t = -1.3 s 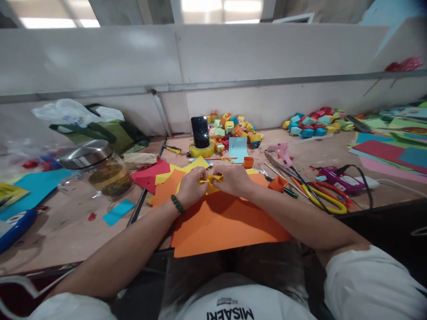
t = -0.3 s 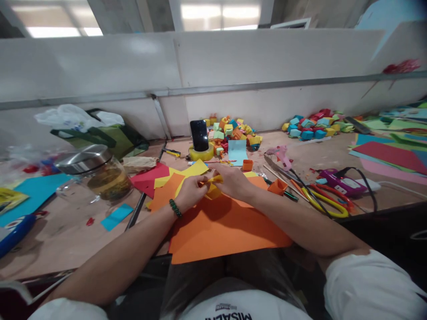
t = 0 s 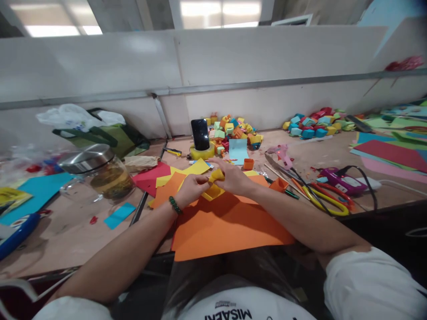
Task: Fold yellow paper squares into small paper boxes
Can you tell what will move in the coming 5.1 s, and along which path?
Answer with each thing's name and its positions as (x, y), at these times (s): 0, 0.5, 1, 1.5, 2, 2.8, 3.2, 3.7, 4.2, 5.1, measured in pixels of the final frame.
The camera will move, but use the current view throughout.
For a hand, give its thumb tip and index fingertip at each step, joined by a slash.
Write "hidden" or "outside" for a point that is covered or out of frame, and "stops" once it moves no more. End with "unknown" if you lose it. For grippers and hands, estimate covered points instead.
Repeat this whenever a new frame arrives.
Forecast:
partly folded yellow paper box: (214, 184) (213, 184) (215, 183) (219, 179) (218, 181) (218, 179) (218, 182) (213, 186) (211, 181) (207, 176)
left hand: (212, 184)/(212, 189) (213, 187)/(215, 189) (213, 187)/(215, 184) (221, 188)/(223, 182) (213, 174)/(213, 175) (210, 181)/(218, 175) (213, 180)/(217, 177) (207, 187)/(212, 189) (204, 183)/(207, 187) (204, 180)/(207, 179)
right hand: (218, 180)/(207, 162) (216, 184)/(208, 168) (217, 180)/(207, 168) (217, 177)/(209, 170) (217, 180)/(212, 170) (217, 172)/(213, 172) (216, 175)/(214, 177) (212, 182)/(208, 178) (215, 176)/(209, 166) (214, 173)/(216, 174)

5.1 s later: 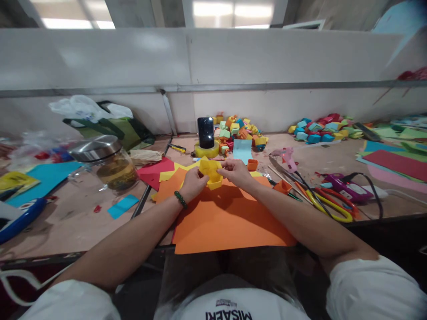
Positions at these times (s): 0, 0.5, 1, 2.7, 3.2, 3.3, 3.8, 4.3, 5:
right hand: (218, 170)/(219, 172) (213, 169)/(217, 175) (218, 179)/(215, 182) (216, 176)/(217, 163) (214, 186)/(217, 188) (214, 186)/(216, 189) (218, 172)/(216, 174) (220, 176)/(217, 176) (221, 167)/(217, 164)

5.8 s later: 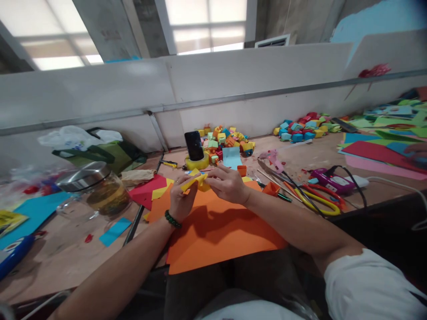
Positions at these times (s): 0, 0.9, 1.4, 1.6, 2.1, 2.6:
partly folded yellow paper box: (197, 182) (200, 188) (205, 189) (206, 187) (207, 190) (207, 192)
left hand: (196, 181)/(201, 176) (197, 190)/(200, 190) (201, 186)/(198, 188) (204, 188)/(201, 188) (206, 191)/(204, 186) unknown
right hand: (210, 180)/(205, 184) (209, 184)/(200, 182) (206, 193)/(197, 180) (209, 187)/(205, 187) stops

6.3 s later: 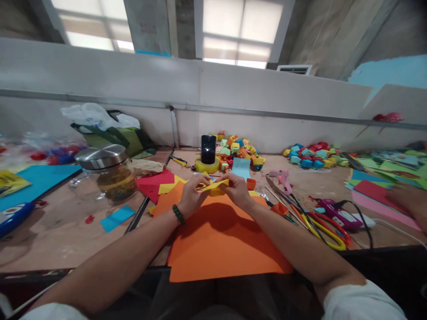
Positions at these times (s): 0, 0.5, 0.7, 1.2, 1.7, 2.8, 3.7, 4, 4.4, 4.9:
partly folded yellow paper box: (214, 186) (216, 197) (217, 194) (215, 191) (213, 187) (214, 188) (205, 182) (206, 184) (209, 188) (210, 194)
left hand: (213, 187)/(208, 189) (215, 193)/(208, 194) (214, 192)/(209, 192) (219, 192)/(212, 185) (213, 190)/(214, 191) (209, 191)/(214, 191) (207, 182)/(206, 184) (212, 185)/(212, 186) (211, 193)/(212, 195) (213, 199)/(214, 200)
right hand: (217, 184)/(218, 185) (221, 190)/(218, 189) (221, 190)/(214, 188) (219, 189)/(212, 189) (214, 188)/(211, 191) (223, 187)/(217, 186) (215, 195)/(209, 182) (212, 195)/(208, 187) (215, 198)/(213, 195) (215, 197)/(215, 195)

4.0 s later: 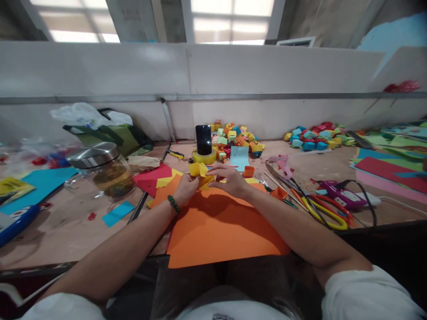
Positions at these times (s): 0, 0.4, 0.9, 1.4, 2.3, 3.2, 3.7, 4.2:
partly folded yellow paper box: (202, 175) (205, 179) (206, 185) (204, 179) (207, 182) (211, 184) (206, 179) (211, 188)
left hand: (208, 175)/(208, 176) (207, 184)/(209, 185) (210, 190)/(211, 190) (207, 181)/(209, 182) (206, 183)/(206, 190) (207, 188)/(210, 191) (205, 186)/(210, 188) (206, 185)/(213, 185)
right hand: (207, 185)/(204, 178) (211, 188)/(210, 186) (212, 187)/(212, 186) (212, 177)/(214, 179) (211, 175)/(212, 179) (219, 184)/(217, 187) (211, 177)/(209, 182) (209, 186)/(209, 184)

